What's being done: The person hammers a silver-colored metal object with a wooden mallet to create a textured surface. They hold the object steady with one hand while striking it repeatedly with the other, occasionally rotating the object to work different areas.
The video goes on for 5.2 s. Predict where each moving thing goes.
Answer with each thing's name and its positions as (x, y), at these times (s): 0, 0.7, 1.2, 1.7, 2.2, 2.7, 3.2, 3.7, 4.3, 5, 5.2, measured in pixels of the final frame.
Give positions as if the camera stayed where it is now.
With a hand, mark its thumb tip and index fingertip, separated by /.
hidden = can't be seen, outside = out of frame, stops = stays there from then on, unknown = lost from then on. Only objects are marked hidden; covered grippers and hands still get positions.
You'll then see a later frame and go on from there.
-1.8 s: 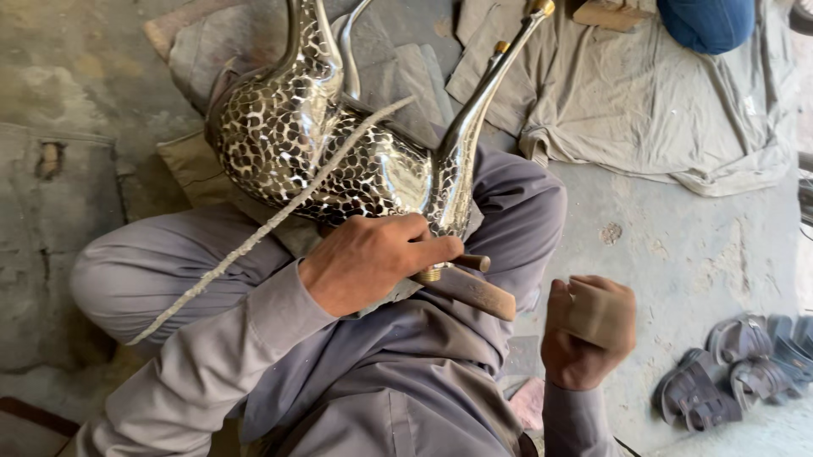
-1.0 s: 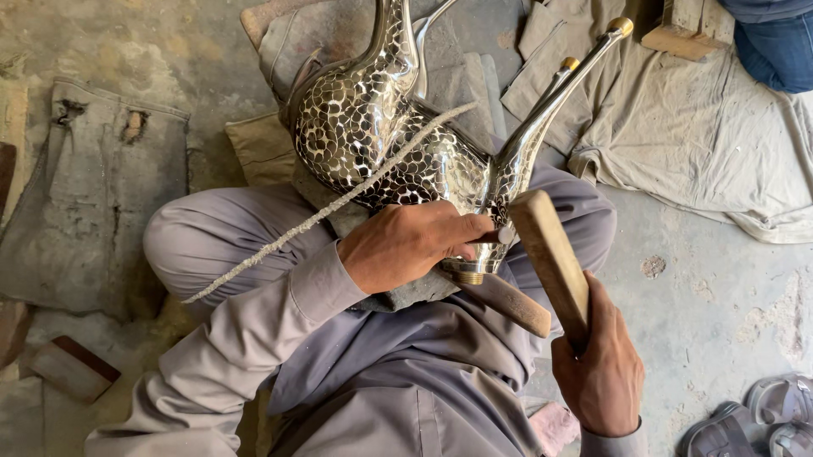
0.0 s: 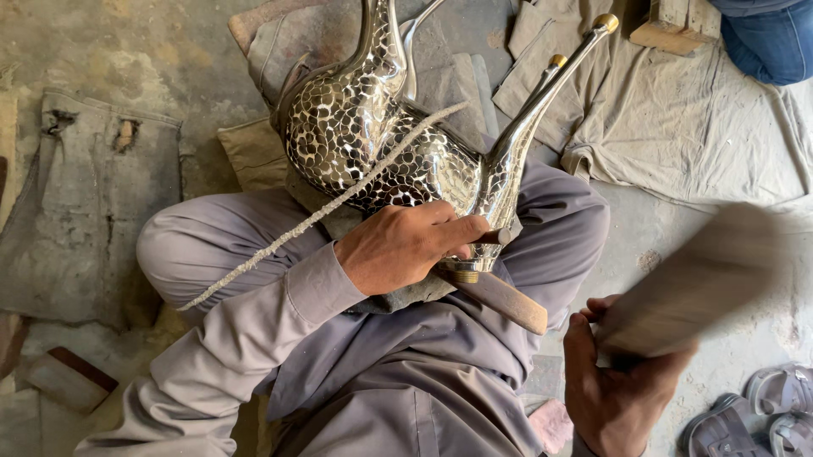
wooden mallet stick: (680, 292) (693, 272) (578, 273) (634, 287) (608, 344) (585, 252) (605, 237) (600, 209) (607, 100) (522, 41) (514, 109)
small metal chisel: (489, 236) (488, 229) (491, 229) (489, 231) (496, 267) (352, 241) (476, 232) (626, 221) (416, 165) (399, 183) (401, 189)
left hand: (463, 249)/(489, 224) (460, 238)/(493, 211) (461, 234)/(494, 214) (460, 238)/(500, 210) (468, 248)/(484, 248) (382, 253)/(368, 229) (603, 348)/(590, 330) (578, 218)/(562, 211) (442, 171)/(424, 149) (423, 185)/(407, 171) (423, 187)/(406, 174)
right hand: (593, 305)/(666, 294) (584, 308)/(651, 272) (601, 301)/(611, 270) (600, 310)/(640, 286) (602, 315)/(639, 302) (548, 267)/(560, 266) (566, 251)/(570, 260) (559, 233)/(564, 243) (629, 150)/(650, 73) (608, 97)/(579, 9) (632, 103)/(577, 17)

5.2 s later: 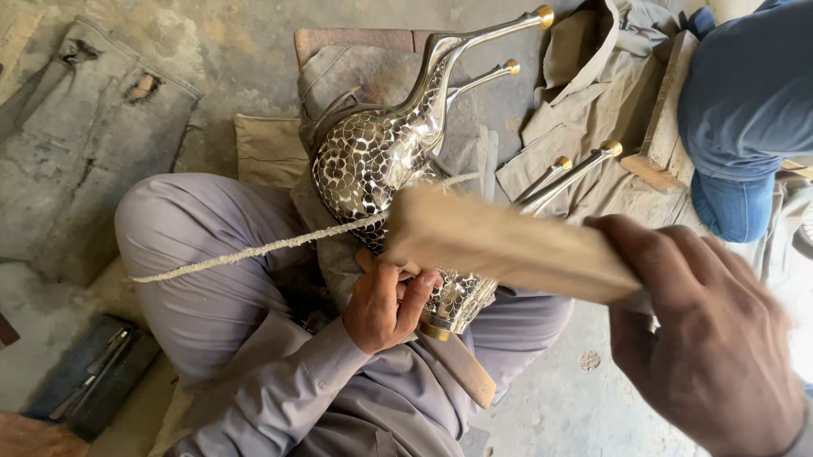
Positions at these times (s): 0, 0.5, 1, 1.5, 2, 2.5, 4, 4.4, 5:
wooden mallet stick: (533, 254) (545, 261) (552, 272) (547, 255) (550, 272) (557, 260) (558, 235) (549, 250) (552, 252)
left hand: (430, 275)/(419, 258) (429, 283)/(417, 268) (425, 286)/(420, 255) (428, 282)/(422, 264) (421, 284)/(420, 251) (422, 283)/(424, 257) (425, 276)/(420, 249) (421, 275)/(416, 232) (422, 278)/(421, 247)
right hand: (626, 286)/(603, 213) (647, 296)/(620, 231) (619, 299)/(606, 238) (621, 296)/(599, 237) (628, 310)/(621, 232) (628, 318)/(608, 259) (605, 261)/(617, 215) (610, 264)/(607, 216) (603, 251)/(614, 225)

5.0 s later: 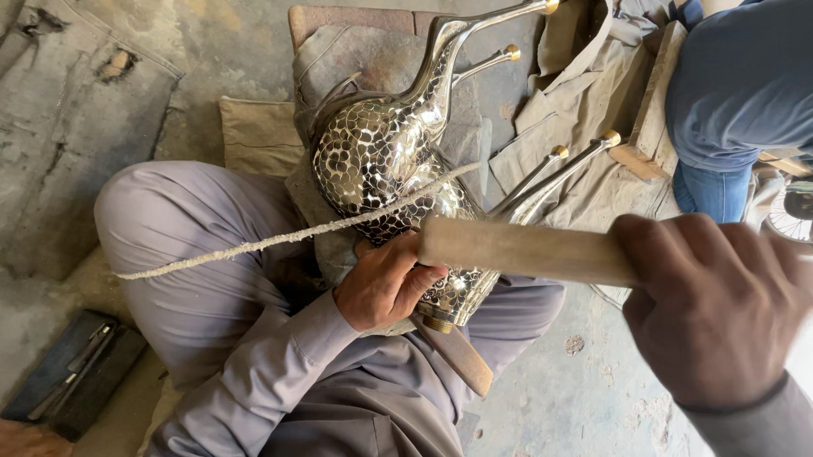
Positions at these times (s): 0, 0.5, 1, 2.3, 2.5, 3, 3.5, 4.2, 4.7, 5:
wooden mallet stick: (572, 255) (573, 251) (592, 247) (576, 310) (575, 313) (655, 337) (643, 313) (563, 309) (570, 310) (610, 307)
small metal chisel: (426, 258) (425, 259) (424, 257) (359, 315) (393, 306) (490, 290) (491, 284) (499, 288) stops
left hand: (439, 276)/(438, 245) (438, 273)/(440, 240) (440, 275)/(436, 243) (376, 334)/(367, 301) (409, 336)/(405, 298) (482, 308)/(501, 279) (472, 298)/(504, 274) (470, 294)/(513, 279) (468, 294)/(523, 282) (466, 293)/(505, 281)
right hand: (621, 256)/(636, 232) (625, 269)/(630, 231) (638, 286)/(632, 242) (531, 326)/(526, 331) (532, 327)/(526, 335) (557, 382)/(583, 362) (580, 376)/(609, 379) (572, 374)/(607, 357) (568, 365)/(606, 358) (550, 358)/(583, 362)

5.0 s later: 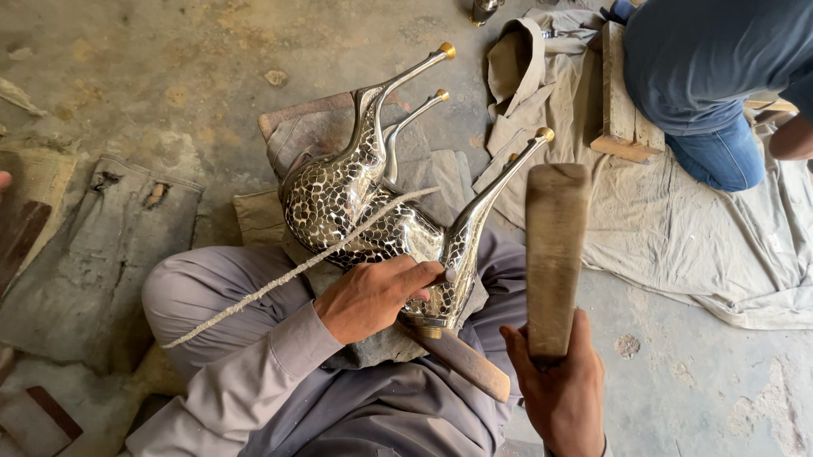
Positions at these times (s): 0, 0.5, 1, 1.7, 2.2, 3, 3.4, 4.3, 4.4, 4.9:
wooden mallet stick: (554, 269) (497, 284) (535, 270) (601, 238) (615, 277) (555, 370) hidden hidden hidden hidden
small metal chisel: (441, 277) (443, 272) (447, 274) (445, 263) (422, 240) (484, 262) (466, 255) (464, 313) (478, 310) (488, 298)
engraved silver deer figurine: (376, 225) (376, 225) (376, 225) (376, 225) (376, 225) (341, 186) (339, 176) stops
small sharpening stone: hidden hidden hidden hidden hidden hidden (521, 266) (462, 253) (462, 253) (471, 248)
rounded wooden support bar: (473, 366) (473, 366) (473, 366) (473, 366) (473, 366) (473, 366) (482, 334) (312, 332) stops
left hand: (418, 291)/(441, 268) (414, 285)/(446, 260) (419, 284)/(448, 263) (421, 274)/(448, 254) (428, 255)/(426, 235) (457, 273)/(464, 255) (459, 276)/(464, 264) (434, 314)/(451, 304) (455, 303)/(464, 295) (479, 274)/(464, 223)
right hand: (510, 333)/(548, 331) (529, 348)/(552, 328) (519, 342)/(557, 333) (525, 302)/(550, 300) (574, 317)/(599, 326) (539, 354)/(551, 364) (517, 271)/(539, 252) (476, 266)/(484, 247) (497, 288)/(481, 283) (490, 308)/(494, 292)

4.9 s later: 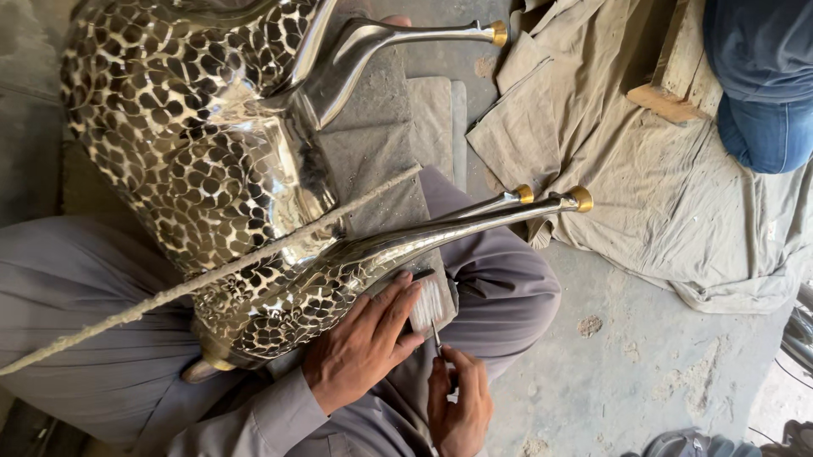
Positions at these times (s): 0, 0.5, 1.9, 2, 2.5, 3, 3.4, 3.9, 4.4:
small metal chisel: (440, 349) (438, 340) (434, 326) (431, 336) (425, 314) (425, 332) (418, 307) (414, 343) (410, 319)
small sharpening stone: (426, 302) (430, 293) (423, 298) (417, 295) (418, 303) (410, 296) (411, 297) (399, 302) (397, 306)
left hand: (430, 340)/(421, 273) (439, 323)/(433, 254) (430, 323)/(421, 259) (426, 325)/(406, 259) (424, 327)/(420, 277) (425, 324)/(406, 255) (412, 312)/(407, 247) (419, 329)/(392, 253) (417, 326)/(397, 251)
right hand: (439, 361)/(449, 345) (440, 362)/(442, 336) (438, 332)/(434, 317) (439, 335)/(436, 321) (436, 332)/(431, 316) (435, 332)/(428, 319) (431, 333)/(424, 320) (428, 342)/(422, 328) (424, 346)/(417, 333)

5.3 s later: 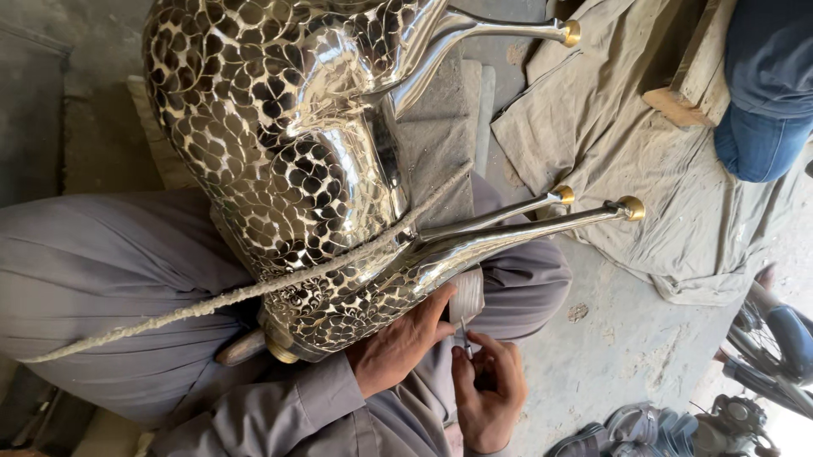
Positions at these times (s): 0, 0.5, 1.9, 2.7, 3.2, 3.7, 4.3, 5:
small metal chisel: (467, 348) (460, 339) (454, 316) (453, 324) (455, 318) (454, 316) (412, 411) outside
left hand: (475, 324)/(469, 257) (477, 326)/(473, 253) (453, 302)/(480, 254) (467, 327)/(471, 260) (463, 321)/(472, 260) (465, 323)/(472, 271) outside/(393, 424) outside/(195, 437)
right hand: (459, 350)/(472, 332) (456, 352)/(466, 330) (465, 333)/(463, 319) (465, 331)/(465, 320) (466, 330)/(466, 319) (467, 324)/(467, 311) (431, 389)/(445, 377) (316, 355)/(314, 330)

